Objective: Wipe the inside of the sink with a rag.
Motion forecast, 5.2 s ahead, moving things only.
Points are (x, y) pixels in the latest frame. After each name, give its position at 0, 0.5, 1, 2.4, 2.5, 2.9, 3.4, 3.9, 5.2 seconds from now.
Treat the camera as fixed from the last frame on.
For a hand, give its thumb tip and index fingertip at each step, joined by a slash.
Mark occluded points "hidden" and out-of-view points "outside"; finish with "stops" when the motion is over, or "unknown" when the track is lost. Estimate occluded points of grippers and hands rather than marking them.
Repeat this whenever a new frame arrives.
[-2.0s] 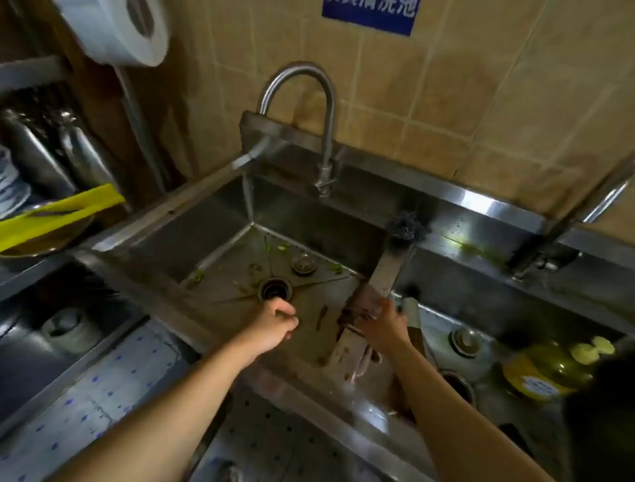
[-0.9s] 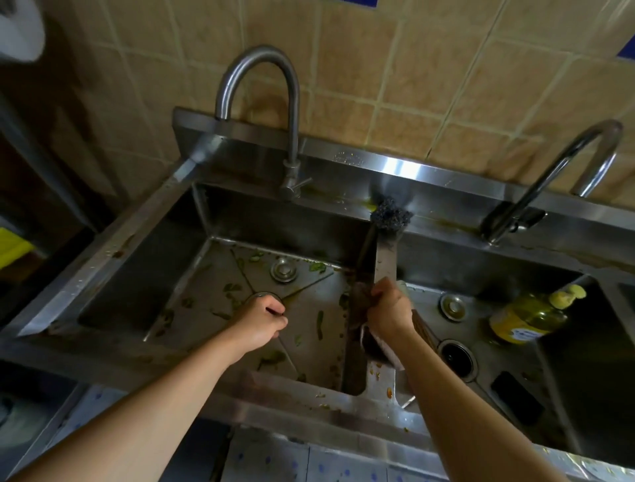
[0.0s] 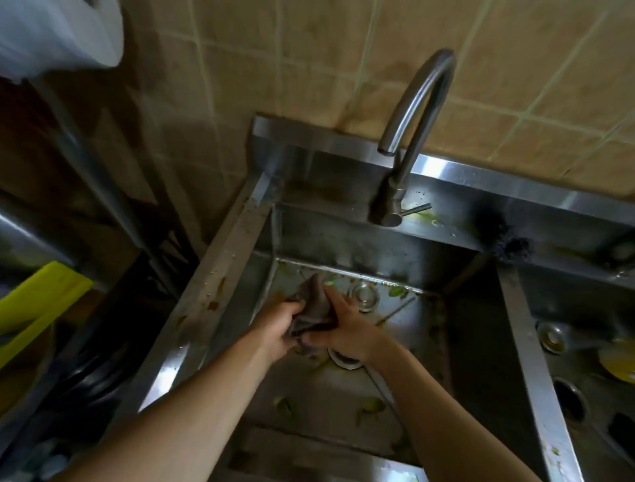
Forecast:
gray-brown rag: (314, 306) (318, 275) (277, 268) (318, 279) (326, 285) (333, 336) (325, 305) (296, 301) (260, 346)
left hand: (302, 306)/(314, 304) (283, 300)/(280, 289) (278, 303)/(269, 290) (284, 308)/(282, 302) (285, 309)/(281, 302) (288, 319)/(290, 301) (297, 323)/(301, 301) (276, 299)/(286, 269) (244, 314)/(249, 292)
right hand: (302, 340)/(316, 289) (321, 279)/(324, 269) (280, 273)/(271, 259) (318, 279)/(311, 270) (327, 288)/(319, 275) (339, 334)/(331, 321) (328, 309)/(319, 293) (302, 304)/(294, 287) (264, 347)/(261, 337)

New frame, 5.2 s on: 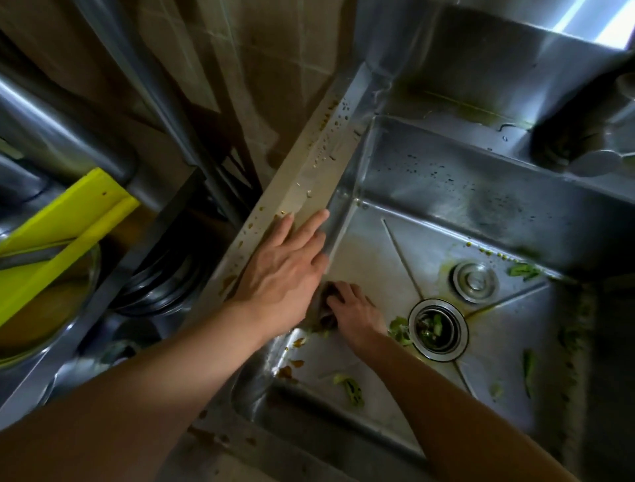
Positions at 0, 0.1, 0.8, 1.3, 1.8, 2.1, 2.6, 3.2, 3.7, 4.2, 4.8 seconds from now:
gray-brown rag: (326, 308) (361, 316) (304, 333) (395, 331) (382, 326) (388, 317) (376, 184) (356, 79) (296, 184) (251, 300) (226, 371)
left hand: (316, 279)/(325, 247) (315, 280)/(323, 248) (310, 297)/(319, 256) (305, 322)/(323, 251) (290, 350)/(280, 250) (286, 353)/(277, 252) (311, 259)/(302, 154) (295, 218)/(284, 129) (258, 268)/(247, 171) (221, 348)/(202, 245) (199, 414)/(173, 316)
right hand: (331, 311)/(328, 296) (363, 322)/(360, 308) (306, 331)/(300, 309) (402, 335)/(401, 321) (394, 340)/(388, 307) (409, 327)/(391, 302) (387, 174)/(379, 166) (342, 90)/(347, 63) (308, 201)/(289, 175) (266, 322)/(246, 307) (260, 376)/(225, 349)

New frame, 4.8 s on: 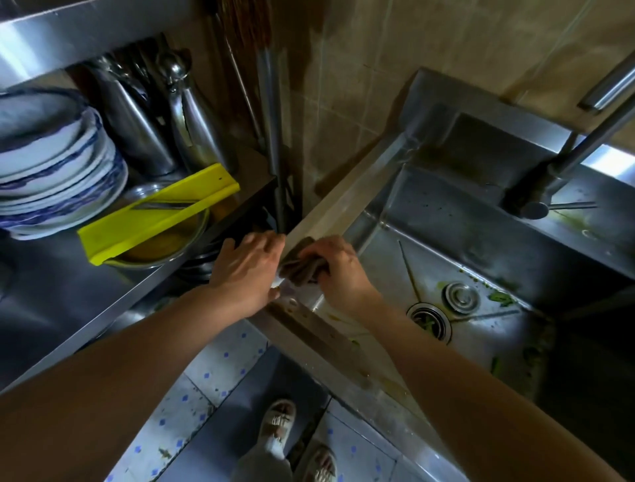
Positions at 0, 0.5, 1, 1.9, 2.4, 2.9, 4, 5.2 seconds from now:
gray-brown rag: (302, 266) (353, 317) (344, 302) (356, 323) (366, 333) (398, 319) (414, 332) (434, 350)
left hand: (283, 285)/(285, 228) (292, 299)/(298, 250) (316, 268)/(337, 234) (319, 259)/(331, 239) (359, 280)/(381, 265) (370, 324)/(380, 316) (379, 337)/(399, 327) (404, 350)/(414, 348)
right hand: (320, 272)/(303, 255) (358, 315)/(346, 305) (363, 304)/(350, 295) (352, 336)/(346, 327) (368, 343)/(360, 330) (410, 343)/(409, 335) (424, 340)/(418, 324) (441, 348)/(456, 342)

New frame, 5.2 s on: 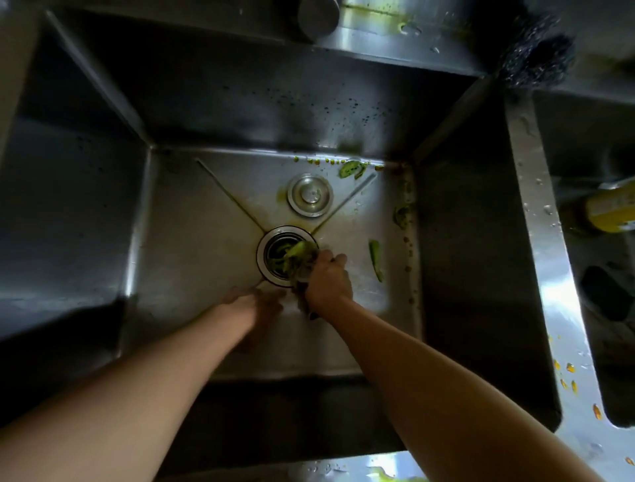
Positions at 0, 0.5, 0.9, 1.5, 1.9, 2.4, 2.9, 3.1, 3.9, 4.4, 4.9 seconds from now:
gray-brown rag: (308, 280) (393, 259) (323, 251) (370, 216) (364, 216) (355, 217) (380, 210) (407, 185) (302, 233) (388, 170) (302, 198)
round metal drain lid: (310, 195) (310, 195) (310, 195) (310, 195) (307, 202) (307, 233) (261, 204) (241, 191) (228, 192) stops
left hand: (269, 315)/(284, 297) (229, 291)/(249, 259) (230, 299)/(248, 261) (319, 215)/(305, 164) (314, 221)/(310, 177) (317, 260)/(300, 213) (276, 230)/(254, 179) (249, 214)/(230, 167) (238, 234)/(253, 216) (258, 239)/(256, 227) (254, 220)/(256, 219)
right hand: (313, 275)/(327, 254) (406, 257)/(415, 232) (322, 256)/(321, 243) (372, 228)/(367, 208) (368, 226)/(365, 203) (362, 231)/(353, 212) (388, 224)/(391, 198) (412, 199)/(419, 179) (320, 246)/(301, 230) (391, 169)/(395, 159) (302, 195)/(292, 184)

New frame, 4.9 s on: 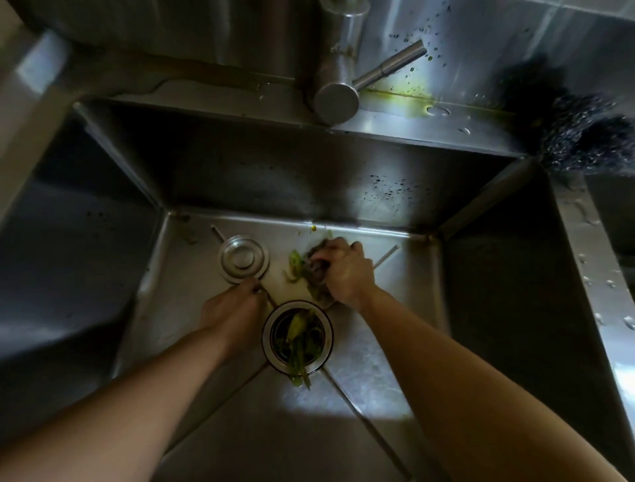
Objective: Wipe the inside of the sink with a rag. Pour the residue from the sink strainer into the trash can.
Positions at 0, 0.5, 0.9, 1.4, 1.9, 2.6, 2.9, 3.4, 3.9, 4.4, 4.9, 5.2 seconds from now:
gray-brown rag: (319, 270) (296, 255) (261, 273) (337, 327) (302, 354) (377, 364) (372, 385) stops
left hand: (263, 296)/(266, 293) (229, 327)/(244, 295) (235, 328)/(246, 297) (229, 350)/(252, 312) (228, 353)/(253, 317) (237, 363)/(260, 324) (234, 362)/(259, 321) (232, 359)/(251, 323) (242, 354)/(257, 316) (254, 338)/(267, 324) (254, 324)/(259, 323) (292, 337)/(303, 337)
right hand: (318, 269)/(309, 255) (319, 252)/(313, 244) (288, 264)/(272, 254) (364, 313)/(346, 293) (332, 334)/(325, 310) (357, 346)/(350, 316) (325, 355)/(323, 335) (314, 347)/(312, 336) (321, 348)/(314, 337) (318, 350)/(307, 331) (314, 347)/(309, 332) (321, 352)/(317, 340)

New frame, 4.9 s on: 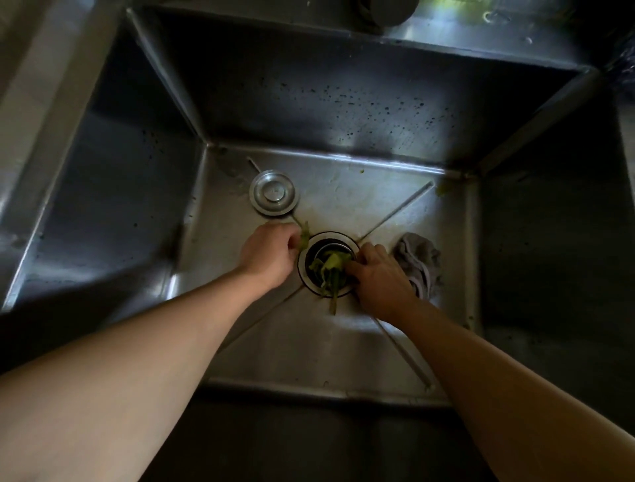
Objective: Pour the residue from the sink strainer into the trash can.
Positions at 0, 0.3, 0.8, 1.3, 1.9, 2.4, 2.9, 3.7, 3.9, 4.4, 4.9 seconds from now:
metal sink strainer basket: (329, 264) (338, 265) (334, 264) (336, 265) (331, 253) (299, 255) (277, 259) (290, 250) (301, 244) (309, 238) (426, 267)
left hand: (293, 246)/(297, 246) (328, 259)/(339, 259) (318, 246)/(318, 240) (319, 251)/(319, 244) (304, 238)/(310, 232) (270, 243)/(280, 239) (252, 247)/(259, 243) (263, 238)/(270, 234) (277, 230)/(278, 223) (280, 219)/(282, 215) (370, 204)/(387, 211)
right hand: (347, 271)/(341, 259) (353, 276)/(349, 267) (351, 276)/(351, 267) (352, 279)/(351, 270) (380, 257)/(361, 244) (371, 284)/(357, 265) (324, 298)/(317, 272) (328, 229)/(332, 228) (320, 209)/(315, 213) (382, 200)/(339, 182) (403, 336)/(476, 188)

